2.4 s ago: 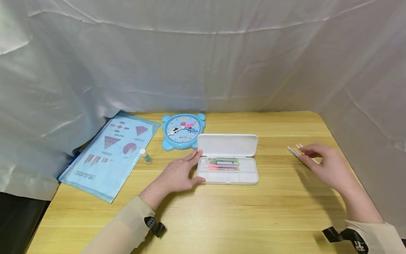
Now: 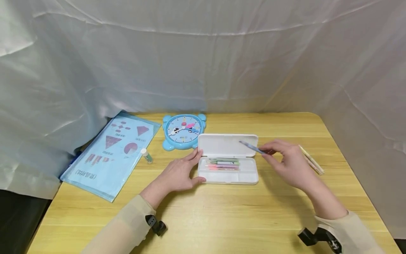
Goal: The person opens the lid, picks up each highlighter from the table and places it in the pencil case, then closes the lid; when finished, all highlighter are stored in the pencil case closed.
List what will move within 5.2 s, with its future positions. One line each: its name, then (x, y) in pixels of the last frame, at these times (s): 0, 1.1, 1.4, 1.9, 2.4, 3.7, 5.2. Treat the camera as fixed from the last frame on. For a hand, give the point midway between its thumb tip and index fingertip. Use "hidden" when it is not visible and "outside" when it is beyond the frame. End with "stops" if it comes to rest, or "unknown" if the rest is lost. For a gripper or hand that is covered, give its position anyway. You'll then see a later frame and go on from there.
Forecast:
blue highlighter: (254, 148) (220, 179) stops
orange highlighter: (309, 162) (309, 162) (309, 162) (309, 162) hidden (302, 161) (235, 157)
right hand: (262, 153) (226, 178) (227, 175) (258, 159) (296, 155) (307, 167) (244, 161)

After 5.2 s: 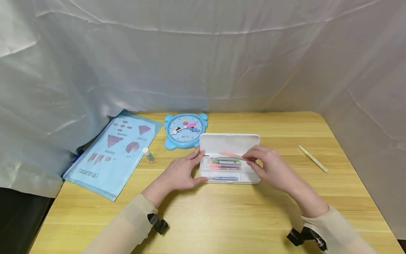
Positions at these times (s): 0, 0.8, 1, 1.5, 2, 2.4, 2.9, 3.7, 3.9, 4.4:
orange highlighter: (237, 157) (222, 176) stops
yellow highlighter: (313, 159) (313, 159) (313, 159) (313, 159) (313, 159) (313, 159) (314, 158) (309, 149) (304, 144) (277, 139)
right hand: (246, 161) (229, 177) (230, 178) (246, 164) (285, 152) (312, 153) (317, 163) (314, 153) (308, 150) (283, 147)

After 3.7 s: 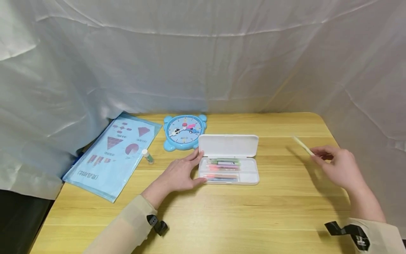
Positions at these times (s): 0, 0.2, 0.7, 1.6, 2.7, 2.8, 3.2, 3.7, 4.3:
yellow highlighter: (306, 149) (301, 145) (274, 140) (225, 163) (221, 172) stops
right hand: (312, 153) (306, 150) (281, 147) (233, 166) (227, 175) (227, 174) (231, 167) (242, 151) (263, 133)

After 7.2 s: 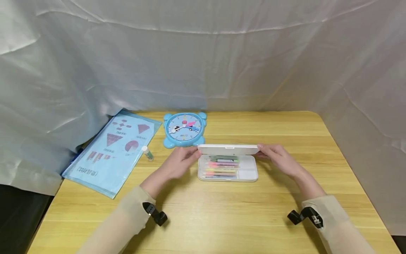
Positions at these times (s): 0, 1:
left hand: (204, 152) (205, 164)
right hand: (256, 148) (252, 165)

